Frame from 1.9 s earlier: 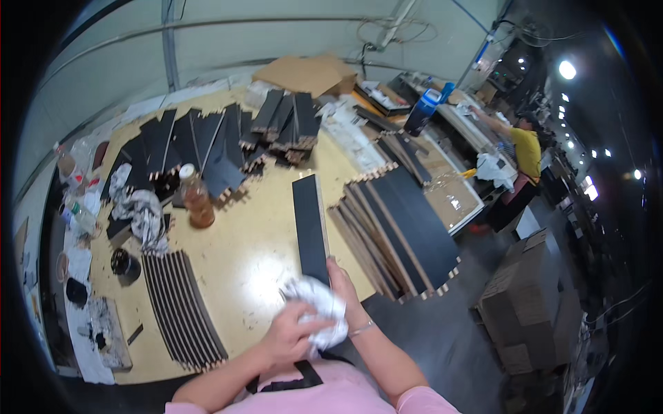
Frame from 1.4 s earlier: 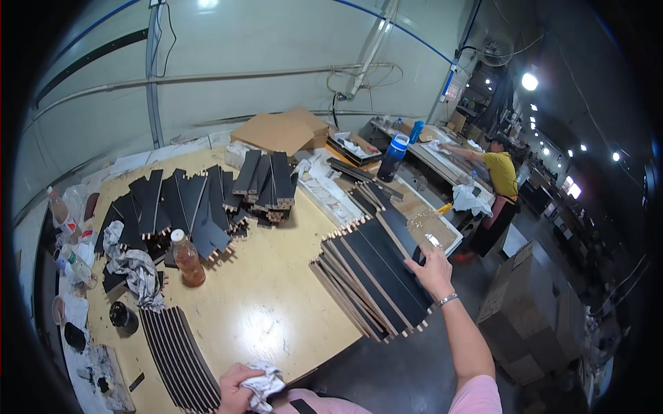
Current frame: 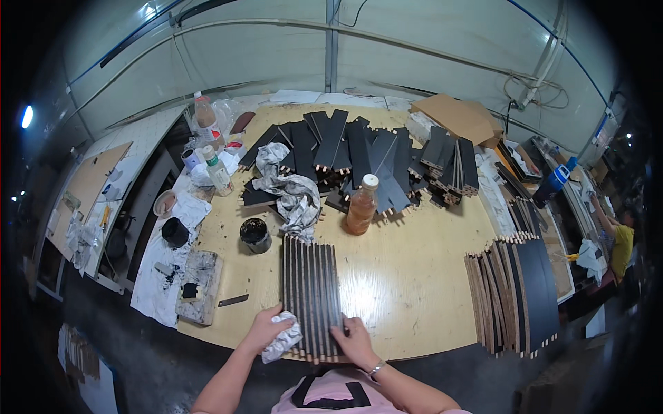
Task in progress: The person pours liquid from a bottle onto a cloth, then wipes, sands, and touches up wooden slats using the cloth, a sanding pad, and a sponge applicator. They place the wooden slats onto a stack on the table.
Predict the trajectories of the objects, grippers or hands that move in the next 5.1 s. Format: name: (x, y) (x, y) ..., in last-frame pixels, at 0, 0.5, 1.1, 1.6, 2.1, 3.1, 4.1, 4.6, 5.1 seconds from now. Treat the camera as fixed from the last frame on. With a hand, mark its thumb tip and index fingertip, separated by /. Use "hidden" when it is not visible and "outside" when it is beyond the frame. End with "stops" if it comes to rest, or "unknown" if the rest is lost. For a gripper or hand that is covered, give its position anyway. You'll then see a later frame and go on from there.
white cloth: (283, 336) (326, 328) (437, 283) (448, 346) (370, 337) (336, 286) (360, 284) (348, 281) (323, 288)
black wooden slat: (336, 300) (400, 298) (418, 341) (422, 325) (413, 316) stops
bottle of amber liquid: (362, 207) (362, 207) (362, 207) (362, 207) (362, 207) (373, 254) (399, 260) (384, 238) (366, 204)
left hand: (291, 323)/(288, 312) (332, 313)/(332, 303) (430, 299)/(436, 288) (438, 348)/(444, 339) (352, 314)/(361, 307) (308, 263)/(327, 260) (347, 270)/(356, 264) (331, 268)/(336, 260) (305, 277)/(311, 270)
right hand: (331, 331)/(341, 318) (408, 321)/(407, 322) (445, 346)/(427, 337) (446, 343)/(433, 338) (431, 312)/(432, 313) (384, 271)/(381, 238) (420, 267)/(412, 247) (393, 254)/(393, 228) (359, 216)/(372, 191)

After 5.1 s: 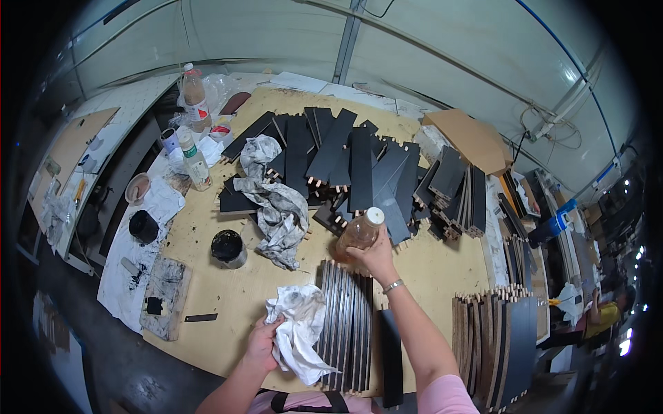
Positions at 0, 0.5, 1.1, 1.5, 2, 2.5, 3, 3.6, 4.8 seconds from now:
white cloth: (299, 331) (325, 324) (388, 309) (388, 317) (404, 401) (367, 391) (355, 279) (415, 386) (388, 319)
black wooden slat: (391, 355) (390, 353) (420, 373) (417, 383) (421, 350) (445, 350) (400, 377) (431, 351) (416, 399)
left hand: (280, 318)/(287, 309) (336, 322)/(340, 304) (400, 341)/(424, 326) (412, 352)/(431, 337) outside/(435, 413) (396, 405)/(411, 398) (386, 299)/(394, 286) outside/(443, 403) (423, 386)/(424, 373)
right hand: (349, 249)/(369, 221) (386, 380)/(409, 363) (423, 413)/(446, 394) (429, 404)/(416, 397) (432, 373)/(412, 381) (464, 359)/(440, 366) (426, 390)/(397, 401) (450, 366)/(434, 366) (435, 409)/outside

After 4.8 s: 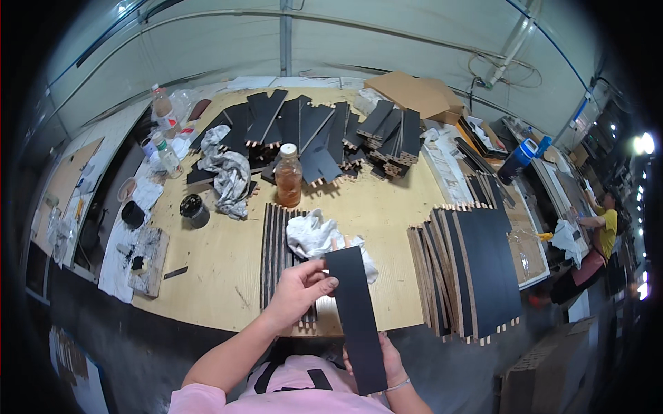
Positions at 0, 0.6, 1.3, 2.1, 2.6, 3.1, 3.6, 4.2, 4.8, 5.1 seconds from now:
black wooden slat: (358, 319) (305, 318) (229, 293) (270, 294) (285, 278) (262, 279) (227, 298) (226, 292) (253, 252) (243, 257)
dark sanding pad: hidden hidden hidden hidden (273, 186) (265, 184) (214, 242) (212, 239) (220, 303) (210, 263)
left hand: (334, 278)/(340, 269) (265, 269)/(277, 280) (207, 258)/(216, 262) (262, 176)/(268, 169) (268, 196)/(266, 171) (253, 195)/(251, 180) (208, 259)/(210, 237) (205, 256)/(207, 235) (201, 320)/(209, 303) (186, 276)/(181, 249)
right hand: (382, 331)/(347, 342) (334, 327)/(302, 345) (238, 310)/(233, 310) (269, 326)/(263, 317) (286, 314)/(277, 313) (265, 294)/(258, 290) (232, 300)/(223, 309) (231, 297)/(224, 305) (259, 255)/(248, 262) (252, 264)/(238, 271)

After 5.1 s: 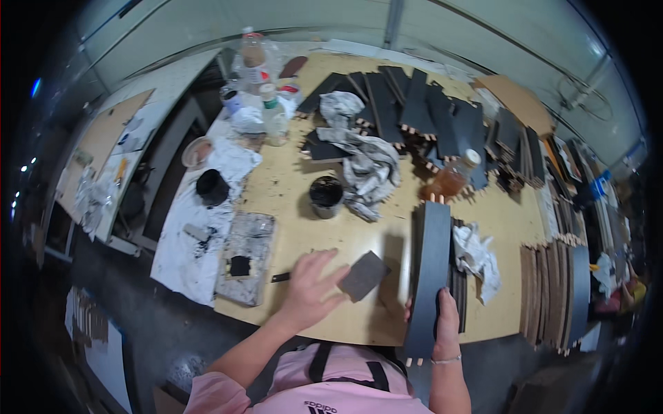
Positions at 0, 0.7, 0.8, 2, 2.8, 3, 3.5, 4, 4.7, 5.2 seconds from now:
black wooden slat: (430, 279) (397, 290) (399, 289) (413, 308) (463, 259) (460, 263) (423, 274) (416, 282) (456, 266) (459, 272)
yellow and black sponge applicator: (239, 266) (315, 274) (343, 273) (391, 209) (390, 341) (379, 299) (439, 327) (364, 214) (398, 356) (404, 349)
left hand: (340, 298)/(346, 268) (314, 295)/(306, 264) (336, 297)/(331, 264) (382, 233)/(388, 210) (374, 357)/(392, 344) (369, 319)/(374, 292) (419, 341)/(439, 325) (357, 237)/(359, 215) (380, 366)/(397, 357) (380, 356)/(399, 350)
right hand: (444, 289)/(420, 294) (407, 301)/(390, 302) (409, 300)/(391, 301) (418, 328)/(407, 320) (463, 270)/(455, 262) (465, 272)/(453, 262) (435, 282)/(410, 269) (430, 285)/(402, 287) (472, 265)/(440, 262) (473, 269)/(448, 265)

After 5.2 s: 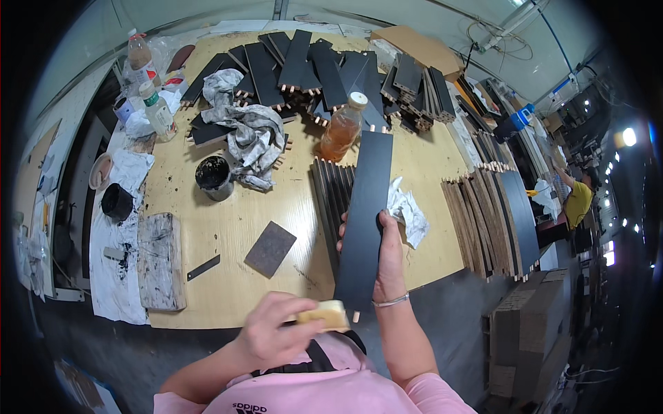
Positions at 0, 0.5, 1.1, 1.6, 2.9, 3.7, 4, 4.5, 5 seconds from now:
white cloth: (406, 212) (406, 212) (406, 212) (406, 212) (420, 207) (454, 198) (410, 203) (406, 230) (372, 194)
black wooden slat: (365, 220) (370, 224) (389, 227) (390, 230) (453, 277) (443, 256) (519, 240) (522, 218) (534, 216)
yellow and black sponge applicator: (323, 317) (336, 309) (315, 298) (317, 299) (158, 256) stops
left hand: (303, 330)/(316, 319) (315, 326)/(333, 318) (303, 315)/(311, 303) (302, 314)/(308, 301) (413, 226)/(414, 198) (436, 200)/(442, 191) (384, 199)/(392, 194) (387, 230)/(393, 224) (341, 187)/(347, 181)
right hand: (380, 214)/(350, 215) (386, 217)/(355, 220) (407, 223)/(372, 219) (412, 226)/(376, 221) (464, 281)/(441, 279) (450, 254)/(435, 255) (530, 238)/(528, 223) (530, 215)/(528, 208) (399, 253)/(406, 234)

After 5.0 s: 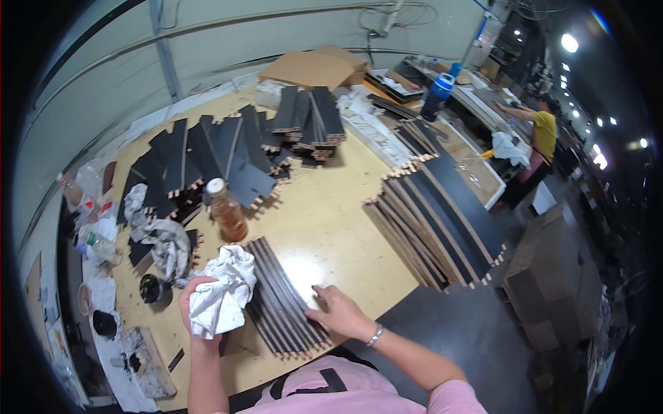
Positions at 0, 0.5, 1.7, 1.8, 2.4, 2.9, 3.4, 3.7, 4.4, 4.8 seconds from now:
white cloth: (223, 292) (222, 313) (294, 301) (294, 298) (268, 300) (287, 320) (271, 297) (276, 285) stops
black wooden slat: (293, 290) (305, 285) (319, 290) (315, 294) (301, 293) (302, 285) (305, 290) (307, 303) (226, 322) (240, 323)
yellow and black sponge applicator: (135, 362) (135, 362) (135, 362) (135, 362) (135, 362) (135, 362) (135, 362) (135, 362) (136, 369) (164, 338)
left hand: (210, 288)/(213, 281) (191, 308)/(204, 298) (298, 318)/(309, 309) (285, 314)/(301, 305) (265, 291)/(265, 281) (292, 308)/(295, 297) (266, 286)/(253, 261) (230, 302)/(226, 287) (139, 381)/(124, 372) (171, 356)/(150, 339)
right hand: (307, 313)/(315, 288) (312, 301)/(311, 308) (345, 303)/(322, 308) (343, 312)/(322, 316) (336, 317)/(310, 317) (333, 317)/(313, 309) (342, 305)/(312, 310) (375, 284)/(323, 295) (239, 336)/(229, 315) (252, 337)/(244, 315)

